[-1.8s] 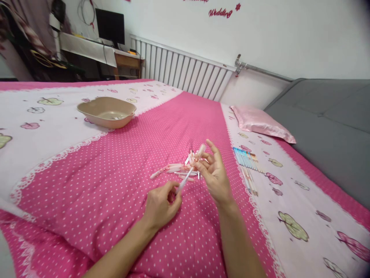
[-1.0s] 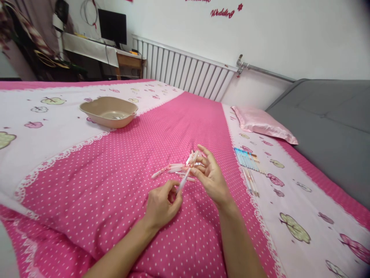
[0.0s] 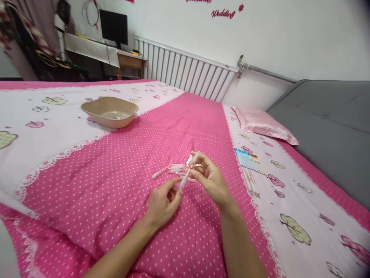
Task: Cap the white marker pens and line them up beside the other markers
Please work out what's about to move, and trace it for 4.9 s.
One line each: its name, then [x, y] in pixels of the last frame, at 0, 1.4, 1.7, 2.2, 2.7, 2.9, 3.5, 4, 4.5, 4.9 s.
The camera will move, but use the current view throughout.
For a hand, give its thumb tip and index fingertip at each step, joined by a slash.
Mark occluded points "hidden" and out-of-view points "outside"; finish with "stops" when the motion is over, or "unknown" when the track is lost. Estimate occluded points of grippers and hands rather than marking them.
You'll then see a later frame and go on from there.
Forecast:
white and pink marker pen: [188, 171] [189, 182] stops
left hand: [179, 190]/[182, 180] [188, 198]/[188, 199] [191, 201]/[187, 200] [187, 196]/[190, 199] [189, 200]/[190, 202] [191, 202]/[191, 201] [188, 198]/[191, 200] stops
right hand: [190, 170]/[191, 154] [188, 175]/[188, 170] [188, 178]/[188, 171] [194, 177]/[188, 161] [190, 180]/[186, 165] [188, 181]/[186, 168] [193, 177]/[188, 161] [189, 180]/[185, 165] [192, 179]/[187, 164] [188, 180]/[184, 166]

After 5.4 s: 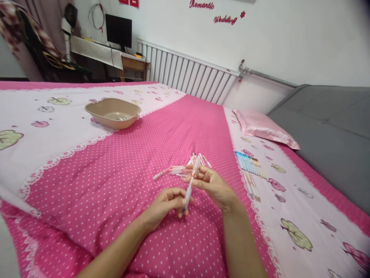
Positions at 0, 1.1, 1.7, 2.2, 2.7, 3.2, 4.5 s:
white and pink marker pen: [191, 184] [191, 184] [190, 183] [190, 183] [190, 182] [190, 181] [186, 153]
left hand: [189, 201]/[190, 204] [190, 200]/[191, 203] [190, 200]/[192, 202] [192, 202]/[189, 206] [194, 201]/[188, 204] [192, 197]/[189, 199] [184, 190]/[183, 176]
right hand: [191, 182]/[187, 167] [189, 180]/[185, 167] [190, 182]/[184, 169] [190, 182]/[186, 169] [190, 181]/[185, 171] [190, 179]/[188, 168] [186, 169]/[185, 166]

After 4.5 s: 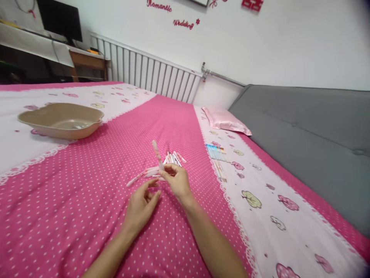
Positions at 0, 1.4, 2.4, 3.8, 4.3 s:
white and pink marker pen: [158, 156] [226, 175] hidden [225, 181] [225, 181]
left hand: [161, 192]/[158, 179] [162, 193]/[161, 190] [189, 160]/[183, 173] [142, 171]/[132, 169] [144, 181]/[141, 175]
right hand: [159, 171]/[158, 169] [228, 172]/[229, 175] [235, 153]/[219, 159] [182, 154]/[184, 152] [184, 166]/[183, 160]

